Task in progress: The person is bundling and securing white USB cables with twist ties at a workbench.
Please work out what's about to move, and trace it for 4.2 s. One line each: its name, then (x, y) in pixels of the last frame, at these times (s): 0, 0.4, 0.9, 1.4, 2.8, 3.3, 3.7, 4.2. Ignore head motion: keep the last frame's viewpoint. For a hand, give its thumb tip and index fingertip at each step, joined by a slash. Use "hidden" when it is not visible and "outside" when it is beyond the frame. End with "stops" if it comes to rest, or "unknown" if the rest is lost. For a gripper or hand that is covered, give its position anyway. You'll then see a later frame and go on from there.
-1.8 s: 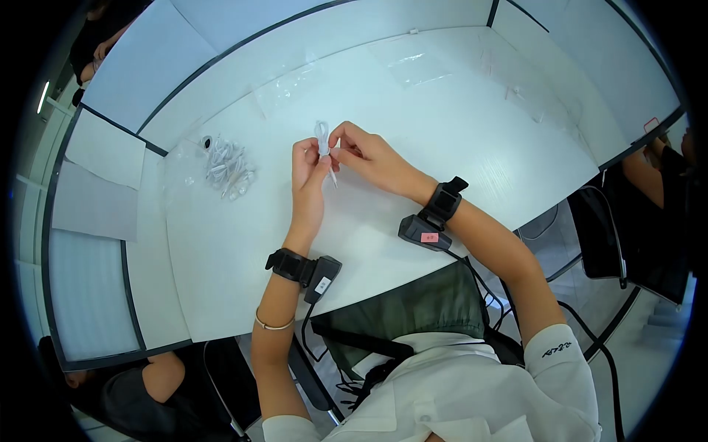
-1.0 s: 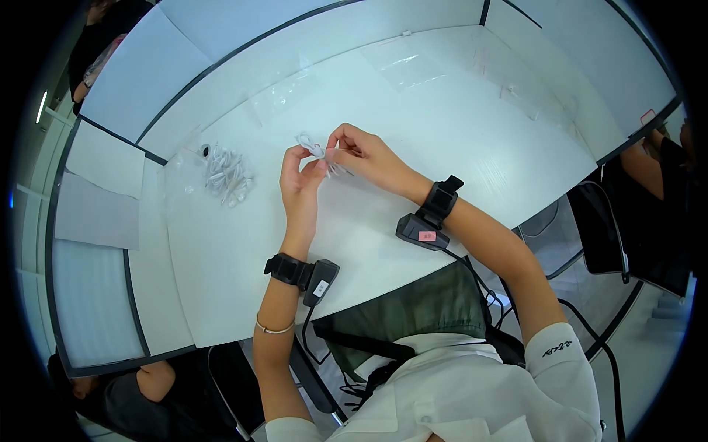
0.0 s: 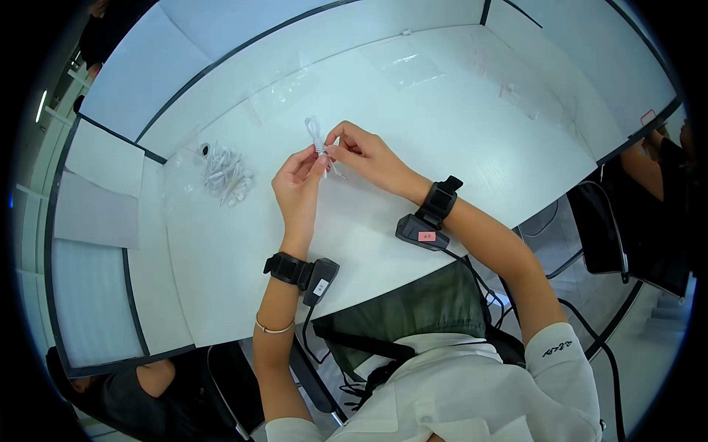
bundled white USB cable: (320, 147) (321, 147) (319, 147) (319, 149) (321, 153) (316, 155) (315, 161) (316, 163)
right hand: (333, 153)/(333, 149) (333, 155)/(335, 151) (332, 156)/(335, 147) (332, 155)/(337, 150) (337, 155)/(335, 147) (332, 158)/(335, 154) (334, 155)/(330, 146) (339, 148)/(341, 135)

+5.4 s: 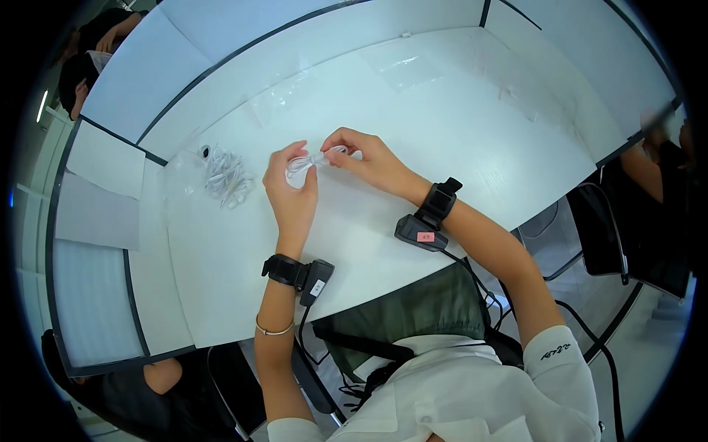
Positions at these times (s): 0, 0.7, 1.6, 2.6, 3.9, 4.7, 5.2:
bundled white USB cable: (317, 160) (317, 142) (299, 163) (373, 104) stops
loose white USB cable: hidden hidden hidden hidden (574, 74) (569, 27) (409, 134)
left hand: (312, 169)/(305, 147) (318, 164)/(331, 160) (291, 163)/(267, 150) (251, 179)/(226, 166) (268, 175)/(236, 154) (272, 176)/(243, 153) (284, 161)/(288, 146)
right hand: (332, 157)/(328, 151) (338, 142)/(328, 132) (334, 158)/(329, 136) (390, 116)/(393, 89) (567, 67)/(568, 63) (603, 20)/outside (425, 73)/(365, 68)

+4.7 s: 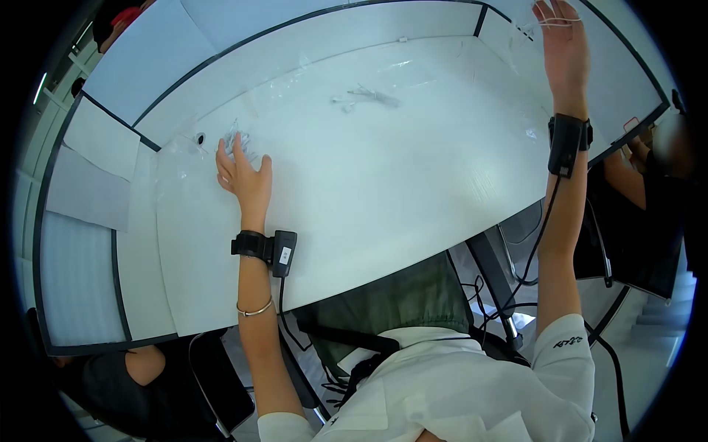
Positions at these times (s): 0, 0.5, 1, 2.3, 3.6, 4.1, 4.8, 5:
loose white USB cable: (553, 23) (400, 111) (331, 168) (332, 146) (351, 130) stops
left hand: (264, 159)/(238, 135) (278, 139)/(282, 127) (309, 152)/(318, 161) (269, 143)/(271, 159) (239, 165)/(231, 161) (236, 145)/(247, 140) (233, 147)/(221, 141) (233, 158)/(226, 151)
right hand: (585, 16)/outside (417, 54)/(362, 51) (359, 119)/(344, 135) (446, 66)/(430, 77) (424, 80)/(412, 84) stops

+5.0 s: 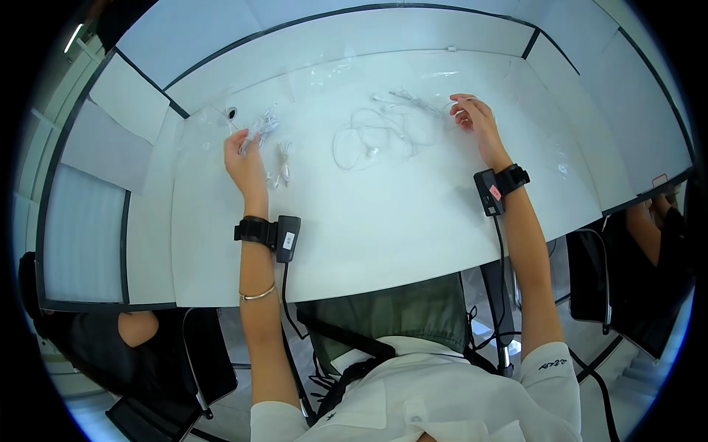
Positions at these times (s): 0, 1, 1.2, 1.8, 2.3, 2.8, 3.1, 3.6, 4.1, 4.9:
bundled white USB cable: (262, 125) (271, 138) (269, 134) (263, 128) (264, 120) (267, 117) (267, 117) hidden hidden hidden
bundled white USB cable: hidden hidden hidden hidden (278, 151) (278, 151) (268, 146) (260, 130) (259, 133) (246, 138)
left hand: (255, 140)/(249, 131) (257, 143)/(257, 140) (260, 147)/(250, 133) (251, 139)/(239, 131) (252, 131)/(246, 127) (271, 143)/(277, 133) (258, 142)/(265, 133) (265, 135)/(255, 128) (272, 128)/(262, 123) (253, 131)/(245, 130)

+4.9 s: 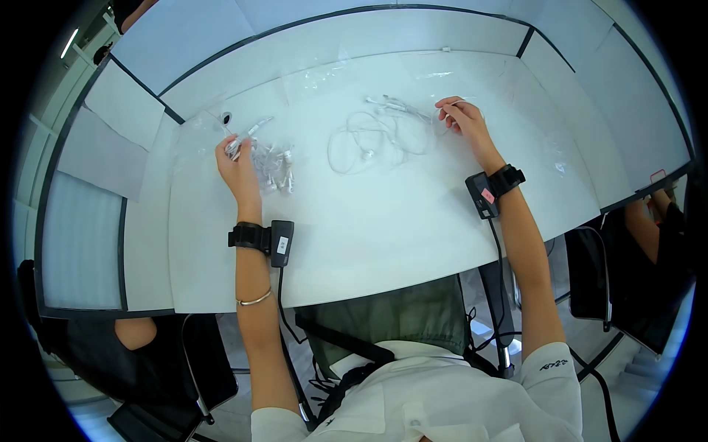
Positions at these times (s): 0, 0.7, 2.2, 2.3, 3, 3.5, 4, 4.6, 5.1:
loose white USB cable: (374, 138) (375, 140) (374, 142) (376, 138) (371, 145) (371, 150) (371, 151) (368, 154) (367, 158)
bundled white USB cable: (238, 145) (277, 140) stops
left hand: (245, 137)/(237, 136) (328, 157)/(332, 148) (332, 146)/(321, 120) (340, 152)/(329, 118) (357, 155)/(354, 173) (346, 153)/(352, 162) (346, 152)/(353, 159) (365, 162)/(371, 166) (374, 174)/(381, 166)
right hand: (448, 107)/(438, 109) (430, 102)/(411, 124) (419, 123)/(404, 117) (414, 127)/(402, 112) (407, 130)/(392, 130) (403, 135)/(393, 141) (396, 148)/(392, 153) (380, 166)/(378, 166) (380, 165)/(386, 166)

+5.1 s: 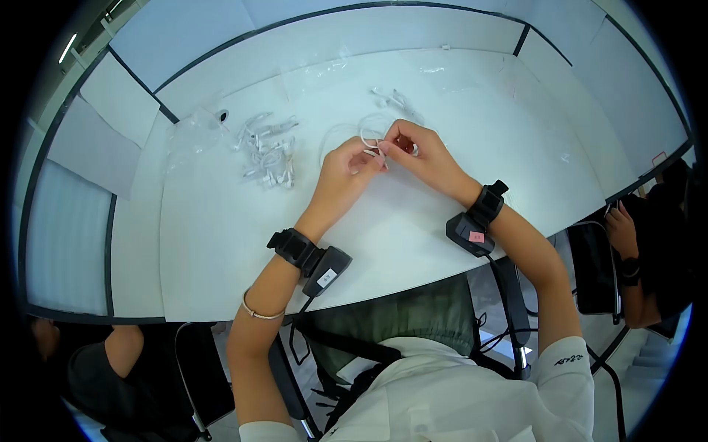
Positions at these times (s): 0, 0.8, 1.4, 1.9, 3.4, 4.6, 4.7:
loose white USB cable: (371, 141) (367, 137) (363, 147) (366, 149) (366, 145) (369, 158) (371, 157)
left hand: (378, 158)/(384, 150) (349, 133)/(353, 132) (347, 135)/(354, 139) (347, 134)/(360, 139) (346, 133)/(362, 142) (355, 142)/(365, 156) (359, 142)/(367, 156)
right hand: (384, 148)/(390, 151) (389, 153)/(390, 151) (384, 169)/(385, 168) (384, 168)/(386, 169) (384, 159)/(385, 157) (385, 168)/(379, 166) (382, 169)/(380, 169)

